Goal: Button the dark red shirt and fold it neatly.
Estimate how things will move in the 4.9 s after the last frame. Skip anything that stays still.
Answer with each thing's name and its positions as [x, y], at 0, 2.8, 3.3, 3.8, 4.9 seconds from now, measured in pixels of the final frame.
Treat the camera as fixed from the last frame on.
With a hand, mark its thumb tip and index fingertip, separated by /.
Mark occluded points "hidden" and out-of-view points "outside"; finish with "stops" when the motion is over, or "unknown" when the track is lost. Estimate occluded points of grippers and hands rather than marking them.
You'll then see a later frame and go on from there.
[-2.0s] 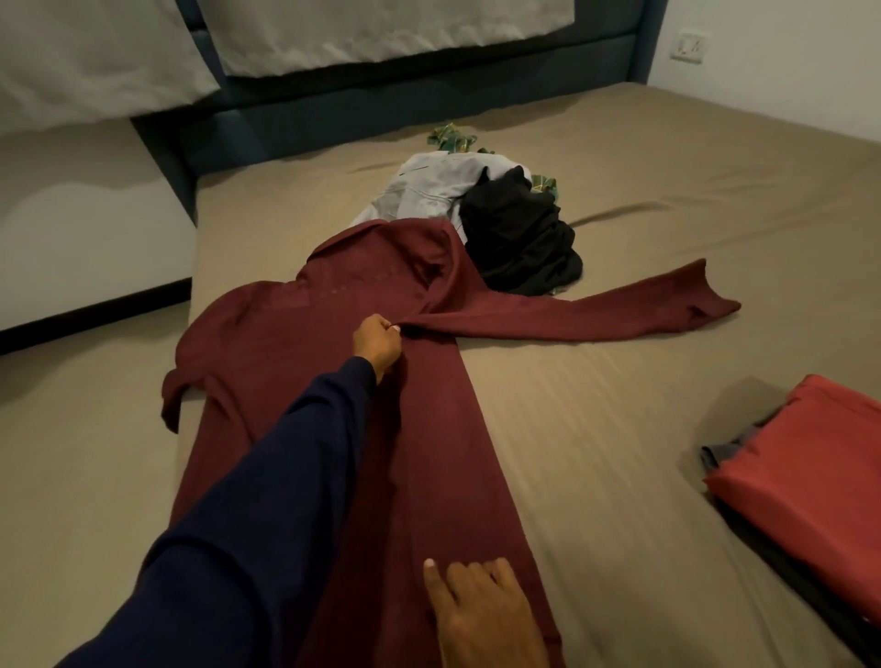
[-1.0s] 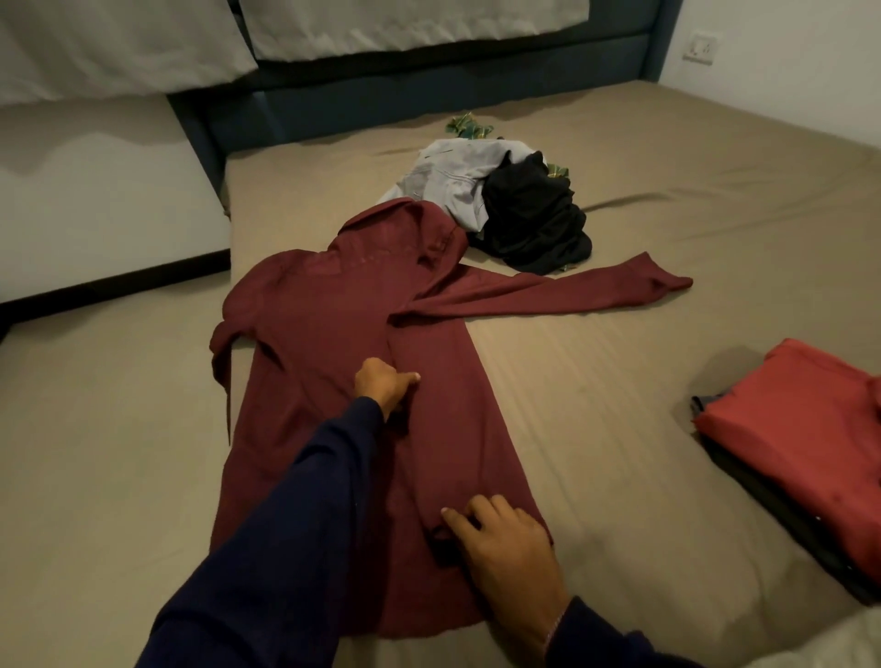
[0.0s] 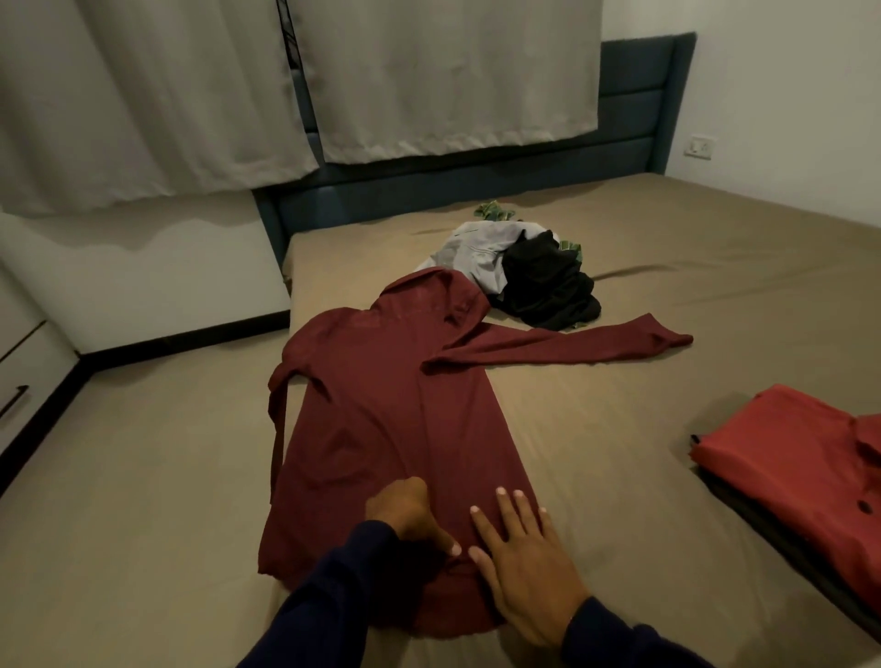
dark red shirt: [399, 441] [377, 390] [375, 390] [385, 371] [409, 401]
right hand: [482, 551]/[489, 551] [423, 328]/[421, 313] [408, 318]/[418, 309] [433, 308]/[433, 314] [475, 528]/[486, 445]

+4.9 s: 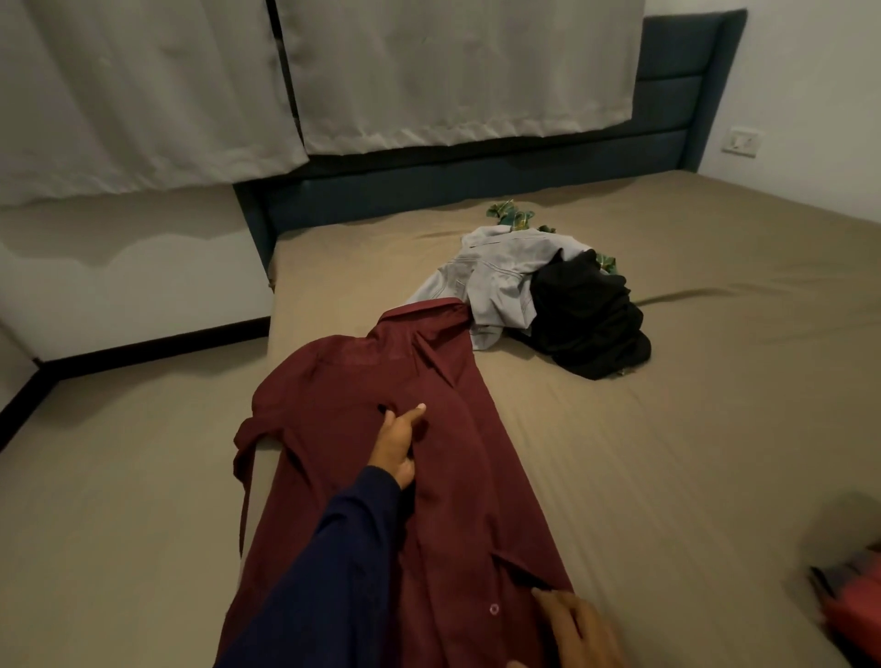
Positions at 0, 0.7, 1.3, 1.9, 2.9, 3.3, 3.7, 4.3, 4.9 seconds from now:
dark red shirt: [413, 489] [419, 504] [419, 496] [415, 494] [401, 458] [409, 488] [405, 516] [401, 538] [379, 566]
left hand: [427, 408]/[399, 407] [405, 412]/[430, 417] [409, 421]/[434, 425] [412, 426]/[436, 429] [390, 407]/[408, 411] [406, 409]/[389, 425] [398, 453]/[381, 438] [253, 611]/[231, 639] outside
right hand: outside/[524, 580] outside/[538, 651] [496, 640]/[518, 575] [547, 666]/[579, 652] [451, 334]/[467, 329] [473, 560]/[488, 529] outside/[501, 613] outside outside

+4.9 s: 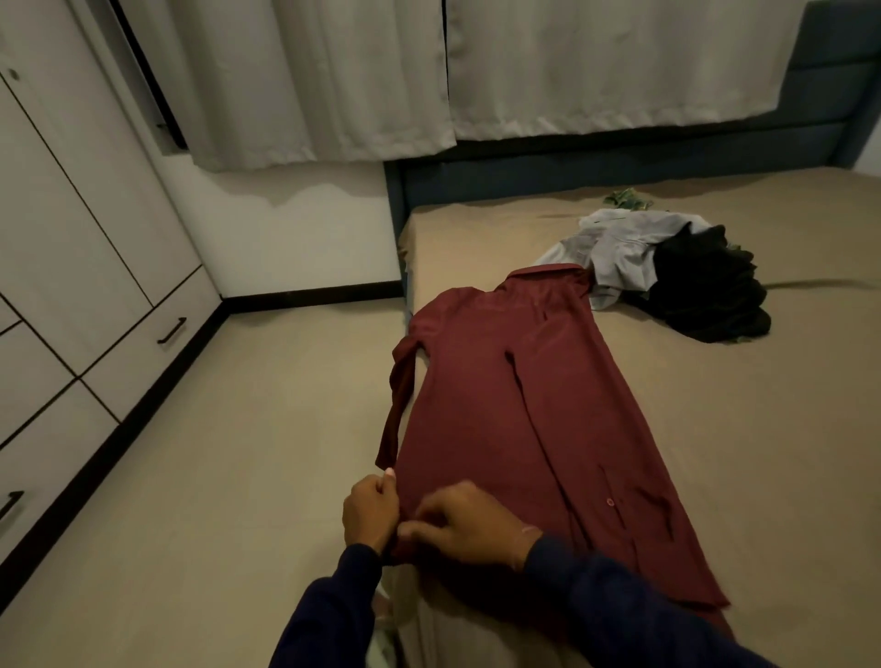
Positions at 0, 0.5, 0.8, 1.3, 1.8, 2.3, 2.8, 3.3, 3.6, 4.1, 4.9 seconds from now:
dark red shirt: [530, 420] [512, 382] [519, 354] [525, 385] [546, 403] [554, 401] [571, 427] [572, 420] [577, 430] [581, 437] [586, 451]
left hand: [386, 471]/[387, 504] [422, 432]/[408, 449] [434, 443]/[412, 448] [513, 438]/[500, 435] [556, 487]/[544, 493] [621, 509]/[589, 521] [578, 449]/[558, 427] [548, 480]/[527, 457] [520, 501]/[496, 495] [531, 564]/[512, 565] [534, 607]/[529, 629]
right hand: [400, 523]/[425, 533] [422, 349]/[425, 326] [434, 321]/[434, 319] [502, 315]/[502, 316] [526, 334]/[542, 341] [520, 335]/[537, 335] [529, 386]/[534, 384] [555, 463]/[558, 431] [571, 504]/[603, 482] [557, 568]/[570, 599] [591, 567]/[522, 555]

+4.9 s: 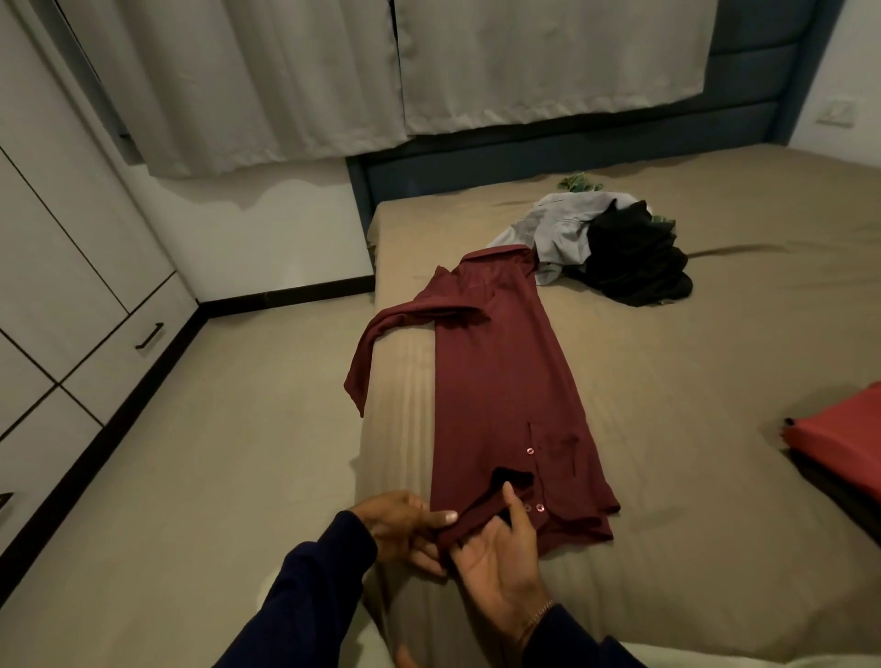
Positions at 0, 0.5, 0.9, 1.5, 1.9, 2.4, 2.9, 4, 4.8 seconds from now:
dark red shirt: [502, 393] [501, 385] [503, 375] [498, 346] [491, 336] [492, 340] [490, 328] [507, 343] [513, 312]
left hand: [460, 522]/[459, 541] [448, 501]/[419, 509] [437, 358]/[438, 361] [368, 280]/[367, 299] [358, 262]/[386, 273] [420, 285]/[415, 306] [410, 255]/[416, 248] [472, 317]/[476, 320] [481, 286]/[484, 292]
right hand: [504, 484]/[451, 482] [502, 472]/[528, 489] [448, 372]/[450, 357] [441, 331]/[458, 309] [473, 300]/[470, 295] [477, 313]/[470, 321] [471, 295]/[485, 309] [637, 199]/[665, 204] [582, 153]/[586, 143]

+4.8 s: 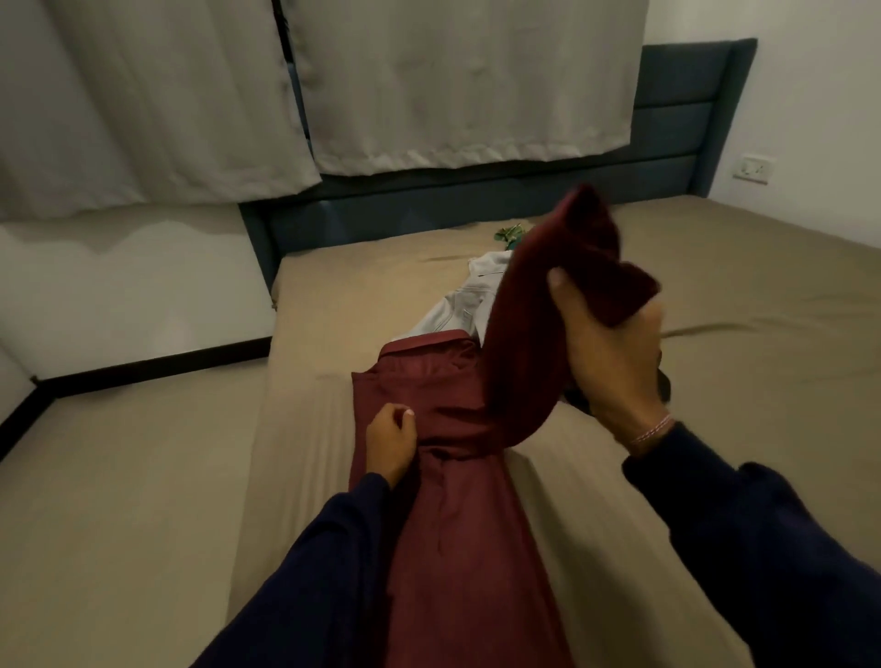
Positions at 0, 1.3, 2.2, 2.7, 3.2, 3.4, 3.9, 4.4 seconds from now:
dark red shirt: [454, 496] [435, 622] outside [441, 648] outside outside [449, 629] [436, 539]
left hand: [407, 411]/[412, 416] outside outside outside outside outside [381, 664]/outside [325, 563]/[320, 561]
right hand: [559, 273]/[569, 261] outside outside outside outside outside [561, 642]/[533, 656] [522, 541]/[530, 534]

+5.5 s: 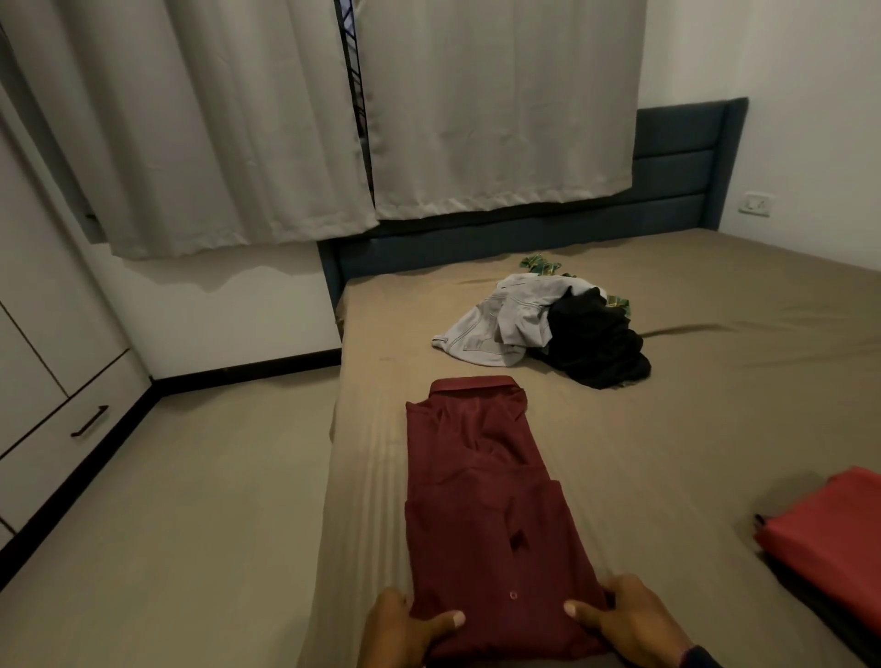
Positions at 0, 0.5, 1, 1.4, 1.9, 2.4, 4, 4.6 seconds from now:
dark red shirt: [489, 516] [490, 513] [485, 512] [492, 515] [496, 533] [479, 480] [476, 449] [475, 444]
left hand: [473, 615]/[424, 607] [487, 519]/[479, 506] [501, 518]/[491, 500] [427, 554]/[399, 559] [449, 637]/[423, 606] [421, 489]/[428, 497] [441, 419]/[426, 432] [437, 414]/[440, 409]
right hand: [556, 603]/[573, 590] [508, 532]/[523, 536] [527, 490]/[499, 508] [558, 568]/[590, 553] [568, 611]/[574, 591] [578, 506]/[562, 491] [456, 429]/[475, 403] [462, 428]/[482, 402]

